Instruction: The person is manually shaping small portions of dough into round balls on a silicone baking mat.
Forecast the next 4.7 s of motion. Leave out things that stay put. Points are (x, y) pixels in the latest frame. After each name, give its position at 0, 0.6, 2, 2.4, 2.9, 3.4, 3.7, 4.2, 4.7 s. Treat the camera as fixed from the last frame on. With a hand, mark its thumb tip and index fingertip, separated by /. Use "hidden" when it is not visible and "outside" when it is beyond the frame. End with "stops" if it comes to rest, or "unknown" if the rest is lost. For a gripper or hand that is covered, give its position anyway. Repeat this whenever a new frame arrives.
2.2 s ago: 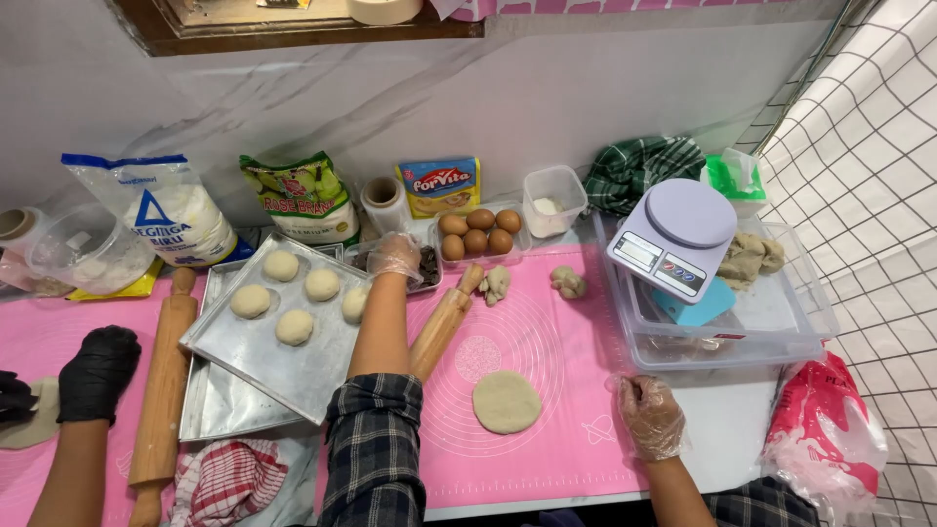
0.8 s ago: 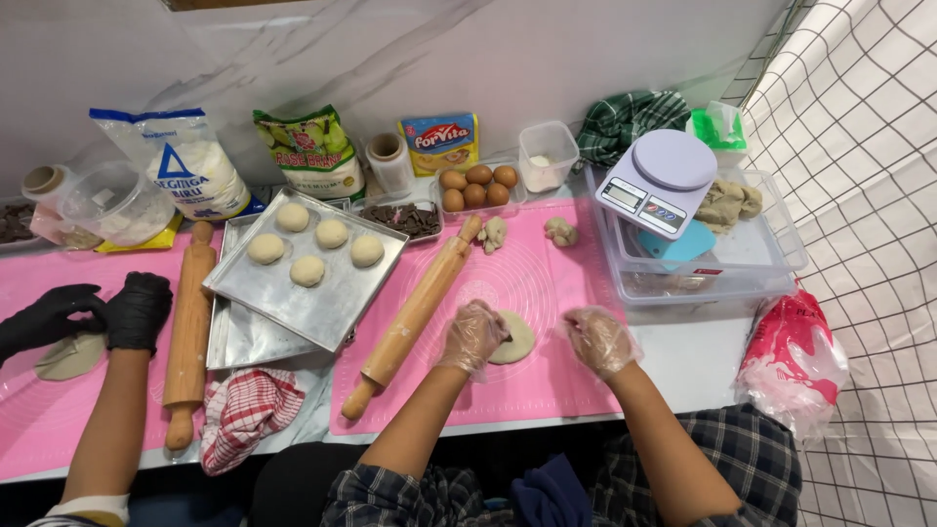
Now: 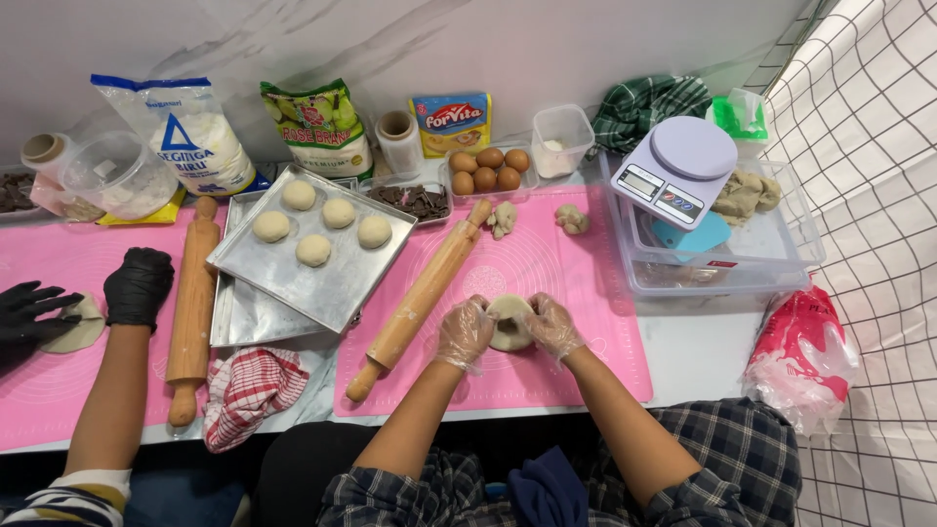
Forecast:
left hand: (497, 314)/(489, 313) (473, 296)/(515, 284) (476, 301)/(499, 289) (476, 300)/(501, 292) (489, 295)/(512, 292) (492, 299)/(523, 289) (510, 303)/(529, 302) (521, 311)/(531, 321) (510, 307)/(528, 293)
right hand: (524, 313)/(524, 306) (515, 318)/(520, 294) (494, 326)/(510, 309) (502, 326)/(508, 320) (510, 327)/(518, 304) (514, 317)/(518, 316) (523, 323)/(518, 305) (527, 326)/(520, 318) (496, 331)/(502, 314)

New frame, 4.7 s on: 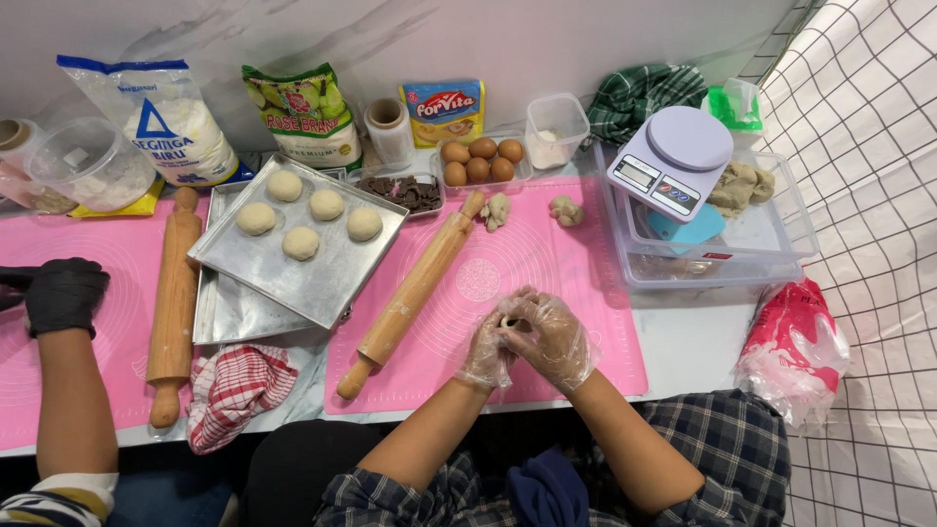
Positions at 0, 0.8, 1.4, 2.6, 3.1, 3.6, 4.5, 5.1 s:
left hand: (506, 303)/(524, 289) (515, 302)/(542, 303) (495, 288)/(527, 280) (521, 300)/(513, 315) (511, 300)/(532, 295) (497, 300)/(518, 285) stops
right hand: (493, 327)/(499, 310) (521, 322)/(512, 328) (533, 328)/(523, 322) (502, 331)/(499, 330) (509, 326)/(506, 328) (510, 330)/(512, 317) (497, 324)/(494, 322) (508, 324)/(511, 311)

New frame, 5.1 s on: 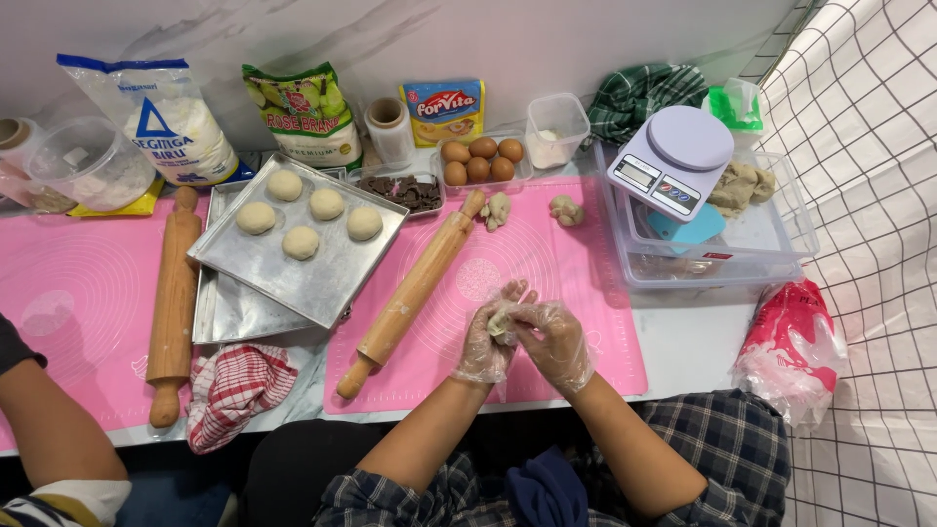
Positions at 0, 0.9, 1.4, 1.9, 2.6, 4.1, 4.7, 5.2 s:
pale dough portion: (502, 324) (503, 329) (511, 326) (516, 317) (520, 319) (516, 314) (514, 312) (520, 317)
left hand: (499, 304)/(513, 283) (494, 298)/(519, 302) (490, 285)/(537, 293) (482, 288)/(528, 290) (480, 292)/(529, 298) (468, 297)/(514, 288) (467, 298)/(519, 286) (477, 294)/(532, 295)
right hand: (508, 324)/(511, 311) (515, 318)/(509, 315) (513, 325)/(510, 318) (524, 312)/(519, 310) (517, 323)/(512, 316) (520, 314)/(519, 309) (520, 319)/(520, 310) (512, 309)/(514, 313)

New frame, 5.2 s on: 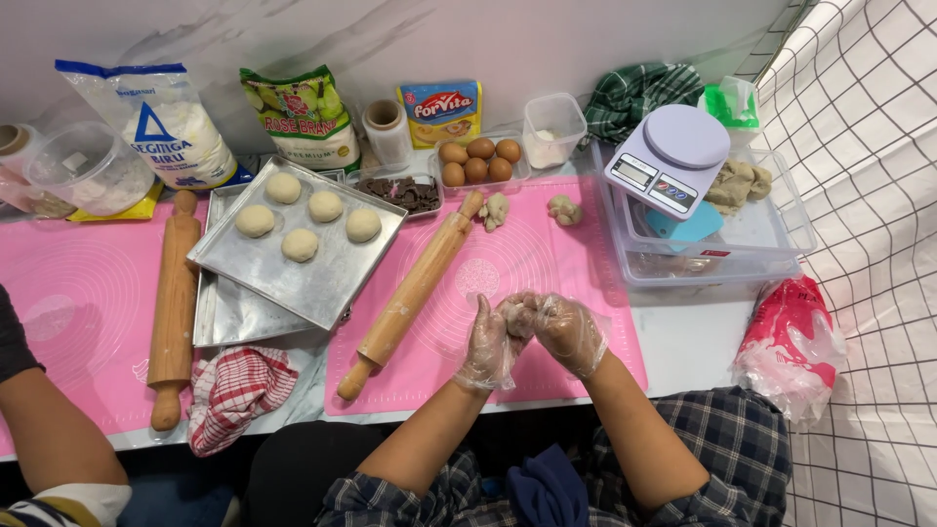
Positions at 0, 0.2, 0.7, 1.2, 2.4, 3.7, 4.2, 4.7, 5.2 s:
pale dough portion: (518, 316) (517, 315) (509, 313) (500, 323) (504, 331) (505, 323) (508, 324) (507, 325) (511, 318)
left hand: (476, 294)/(530, 294) (468, 291)/(528, 291) (476, 290)/(513, 286) (494, 300)/(514, 277) (505, 307)/(524, 303) (492, 287)/(523, 290) (483, 284)/(536, 295) (481, 286)/(537, 298) (478, 283)/(529, 290)
right hand: (510, 309)/(513, 313) (513, 316)/(509, 314) (521, 316)/(524, 305) (518, 326)/(515, 306) (523, 325)/(517, 314) (510, 317)/(506, 315) (515, 297)/(508, 305) (519, 322)/(519, 328) (521, 316)/(517, 319)

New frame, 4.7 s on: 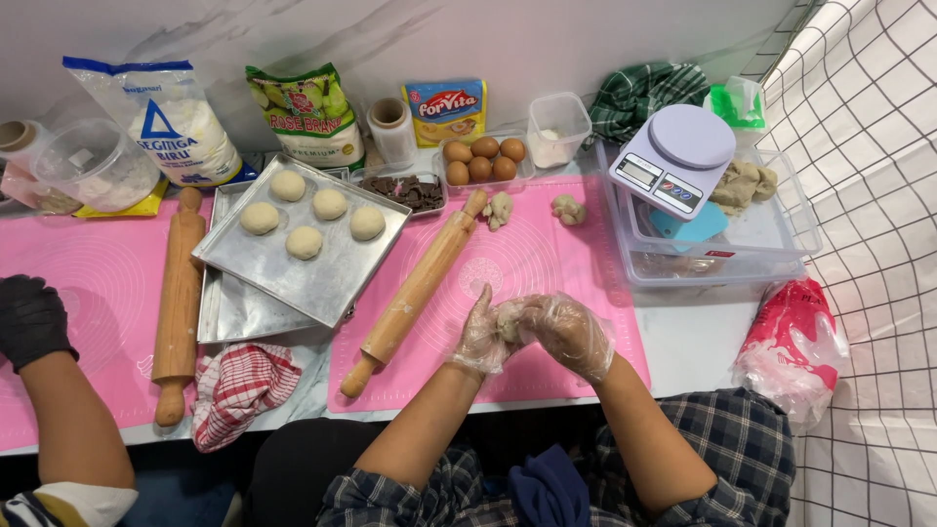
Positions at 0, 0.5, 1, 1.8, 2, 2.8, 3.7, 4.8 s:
left hand: (484, 285)/(540, 297) (482, 281)/(533, 289) (478, 290)/(519, 290) (498, 317)/(523, 279) (501, 310)/(523, 275) (503, 304)/(523, 283) (493, 295)/(522, 296) (498, 294)/(514, 278)
right hand: (523, 321)/(523, 327) (525, 315)/(520, 318) (520, 312)/(518, 307) (512, 323)/(512, 316) stops

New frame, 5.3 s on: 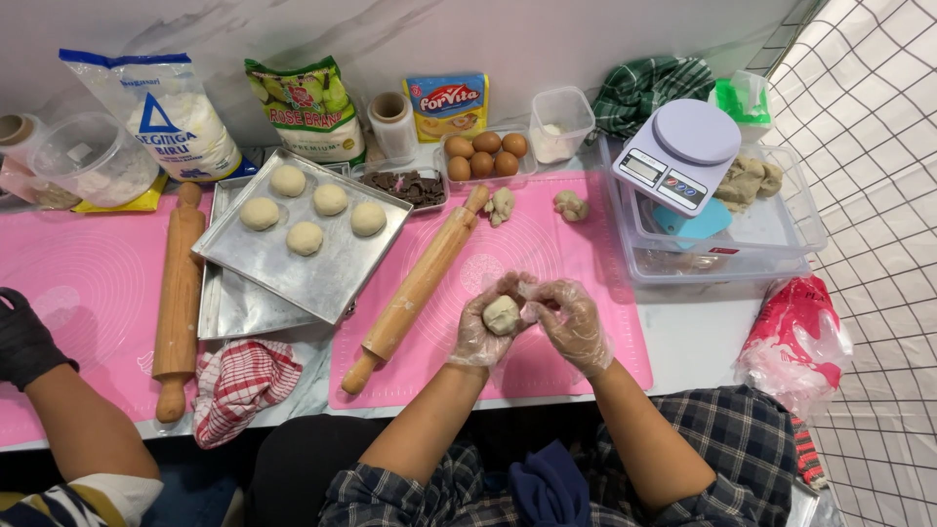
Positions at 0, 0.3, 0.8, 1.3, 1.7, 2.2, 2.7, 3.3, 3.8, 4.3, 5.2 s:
pale dough portion: (501, 315) (522, 295) (525, 300) (533, 302) (526, 309) (527, 314) (527, 308) (534, 309) (542, 295) (523, 286) (464, 279)
left hand: (496, 293)/(516, 269) (468, 278)/(519, 270) (545, 306)/(536, 277) (543, 320)/(534, 281) (523, 310)/(529, 295) (523, 316)/(528, 301) (481, 273)/(524, 293) (529, 301)/(539, 288) (519, 277)/(542, 285) (524, 294)/(518, 270) (486, 288)/(467, 257)
right hand: (531, 303)/(532, 292) (518, 312)/(533, 271) (518, 312)/(527, 275) (547, 280)/(546, 290) (549, 308)/(543, 299) (543, 304)/(545, 298) (527, 329)/(529, 284) (547, 335)/(530, 284) (534, 327)/(543, 270) (525, 299)/(531, 273) (587, 104)/(585, 102)

